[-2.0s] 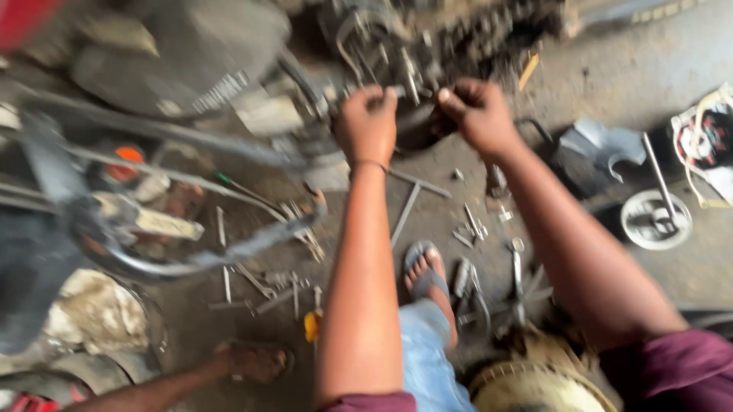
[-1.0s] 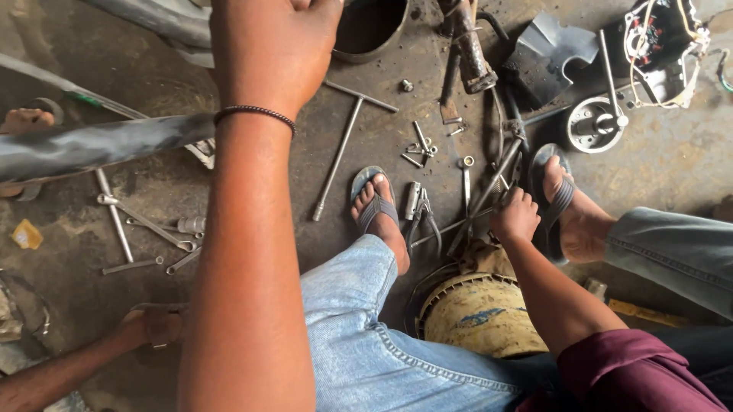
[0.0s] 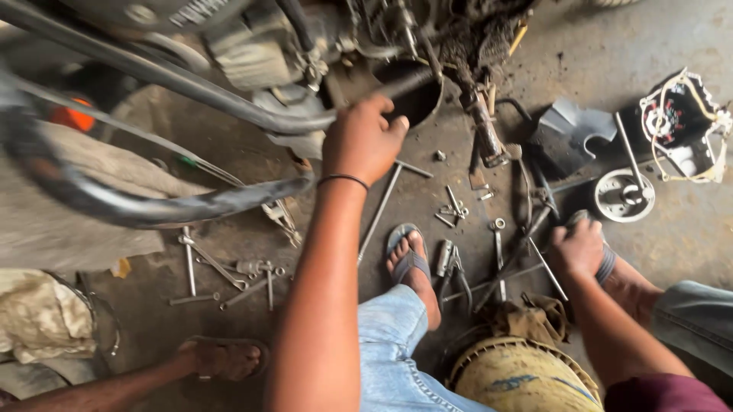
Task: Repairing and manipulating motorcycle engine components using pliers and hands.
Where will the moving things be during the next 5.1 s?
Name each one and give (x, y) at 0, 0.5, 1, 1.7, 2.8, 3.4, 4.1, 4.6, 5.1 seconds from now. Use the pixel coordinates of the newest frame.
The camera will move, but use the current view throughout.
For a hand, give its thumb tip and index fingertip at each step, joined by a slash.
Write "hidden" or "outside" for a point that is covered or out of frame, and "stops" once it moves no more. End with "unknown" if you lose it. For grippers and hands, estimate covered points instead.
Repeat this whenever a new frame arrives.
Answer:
green-handled circlip pliers: hidden (506, 112) (454, 71) (451, 70) (434, 65) (458, 99) (475, 88) (510, 79) (369, 361)
left hand: (406, 122)/(391, 110) (436, 93)/(414, 89) (441, 69)/(440, 58) (438, 65)/(428, 53) (435, 61)/(426, 56) (436, 71)/(464, 68) (431, 55)/(453, 65) (36, 232)/(65, 224) (109, 329)/(104, 328)
right hand: (561, 225)/(575, 222) (509, 109)/(506, 106) (453, 86)/(458, 82) (457, 86)/(457, 79) (452, 85)/(458, 78) (459, 80)/(465, 66) (499, 276)/(507, 277) (541, 259)/(549, 255) (537, 164)/(544, 150)

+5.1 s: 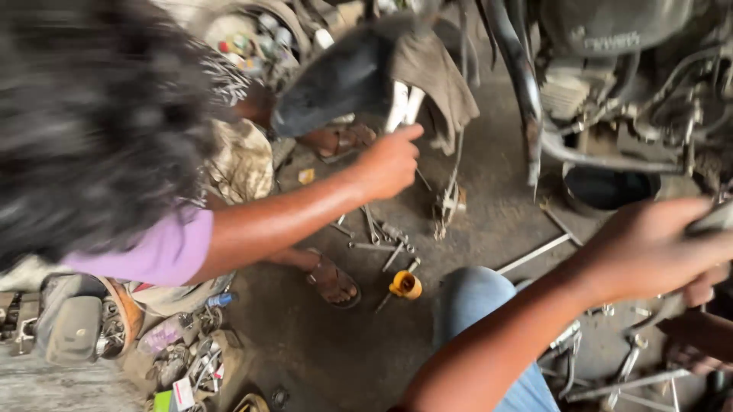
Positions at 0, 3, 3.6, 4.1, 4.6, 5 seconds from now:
green-handled circlip pliers: (712, 220) outside outside outside hidden hidden
red-handled slip-joint pliers: hidden outside outside (381, 350) (721, 278) (695, 188)
left hand: (406, 147)/(406, 144) outside outside (386, 359)/(379, 356) outside/(717, 277) (657, 240)/(656, 209)

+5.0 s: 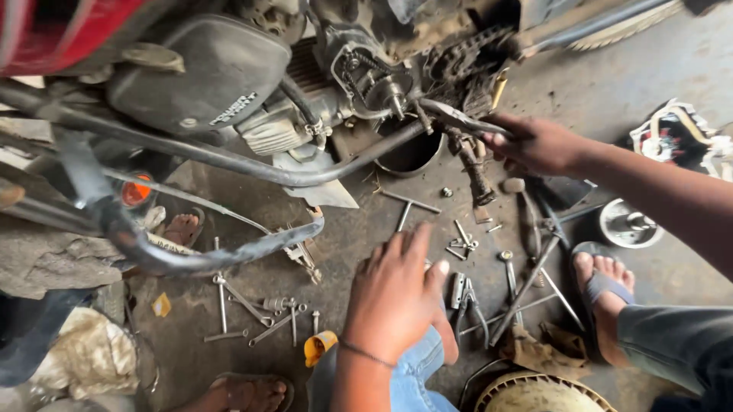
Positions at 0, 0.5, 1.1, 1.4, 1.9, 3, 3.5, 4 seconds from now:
red-handled slip-joint pliers: (464, 121) (449, 103) (439, 107) (438, 109) (438, 111) (452, 115) (432, 126) (430, 124)
left hand: (442, 268)/(423, 222) (458, 274)/(438, 224) (456, 271)/(436, 225) (458, 272)/(437, 226) (456, 272)/(436, 223) (450, 265)/(432, 218) (452, 266)/(432, 219) (446, 270)/(430, 222)
right hand: (489, 146)/(480, 133) (467, 118)/(470, 120) (460, 120)/(461, 123) (456, 121)/(457, 122) (460, 125)/(462, 124) (470, 133)/(462, 129) (442, 182)/(448, 124) (440, 178)/(443, 121)

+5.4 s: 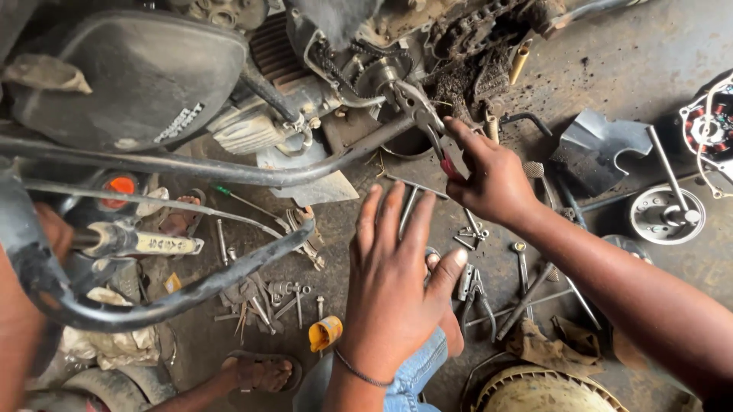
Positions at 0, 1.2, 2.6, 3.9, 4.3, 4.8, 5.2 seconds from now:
red-handled slip-joint pliers: (428, 124) (493, 297) stops
left hand: (463, 254)/(426, 194) (342, 53)/(334, 46) (339, 47)/(315, 72) (344, 50)/(323, 66) (338, 41)/(323, 61) (343, 40)/(327, 68) (319, 86)/(321, 102)
right hand: (454, 183)/(454, 112) (425, 232)/(431, 217) (369, 88)/(405, 63) (373, 75)/(399, 80) (377, 82)/(402, 86) (375, 88)/(401, 90) (394, 88)/(415, 88)

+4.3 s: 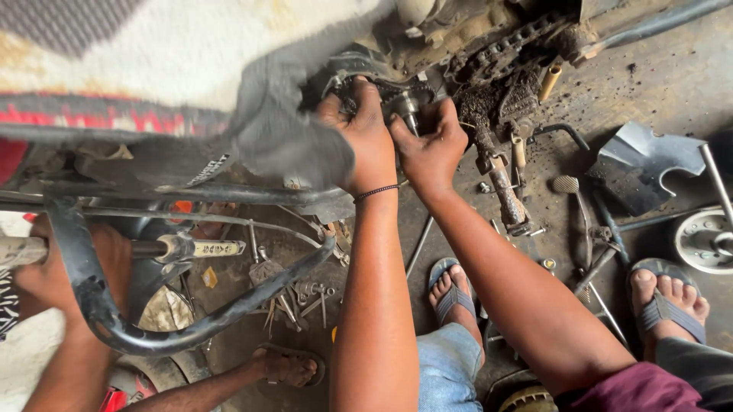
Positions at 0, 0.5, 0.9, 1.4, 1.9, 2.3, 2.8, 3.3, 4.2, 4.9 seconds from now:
black-handled metal pliers: (501, 320) (501, 320) (501, 320) (501, 320) (501, 320) (495, 312) (498, 275) (415, 145) (399, 125) (390, 126)
left hand: (356, 77)/(343, 91) (362, 77)/(345, 100) (337, 116)/(339, 130) (344, 198)/(330, 173) (351, 224)/(337, 221) (360, 233)/(349, 212) (364, 228)/(357, 200) (361, 170)/(349, 158) (353, 145)/(350, 167) (352, 145)/(353, 165)
right hand: (396, 111)/(421, 115) (394, 116)/(420, 119) (413, 116)/(434, 116) (466, 223)/(469, 213) (498, 322)/(504, 315) (493, 331)/(500, 328) (515, 327)/(488, 291) (407, 206)/(409, 178) (391, 188)/(390, 154) (377, 167)/(368, 145)

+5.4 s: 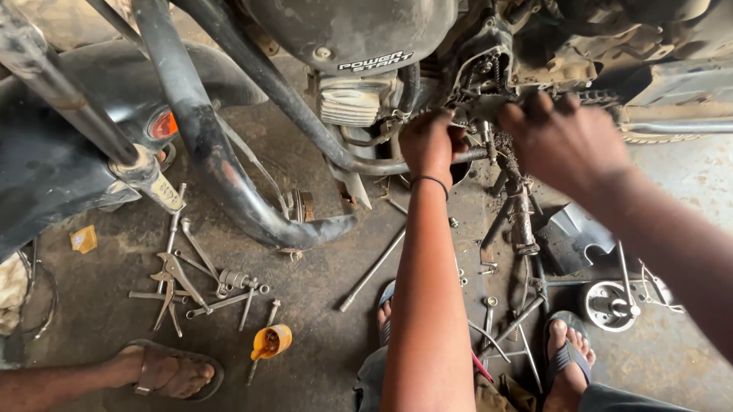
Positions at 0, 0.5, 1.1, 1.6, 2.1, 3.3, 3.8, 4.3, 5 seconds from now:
black-handled metal pliers: (490, 109) (506, 108) (505, 121) (611, 248) (614, 258) (577, 112) (558, 111) (588, 101) (578, 141)
left hand: (447, 109)/(453, 113) (452, 116)/(456, 120) (463, 114)/(466, 123) (482, 120)/(482, 117) (542, 96)/(532, 91) (523, 107)/(525, 100) (525, 107)/(523, 104) (522, 106)/(526, 97) (539, 86)/(527, 103)
right hand: (526, 122)/(514, 107) (548, 110)/(526, 102) (534, 147)/(522, 122) (607, 275)/(641, 272) (611, 286)/(632, 266) (631, 133)/(616, 115) (602, 114)/(595, 101) (722, 49)/(618, 42) (584, 176)/(596, 140)

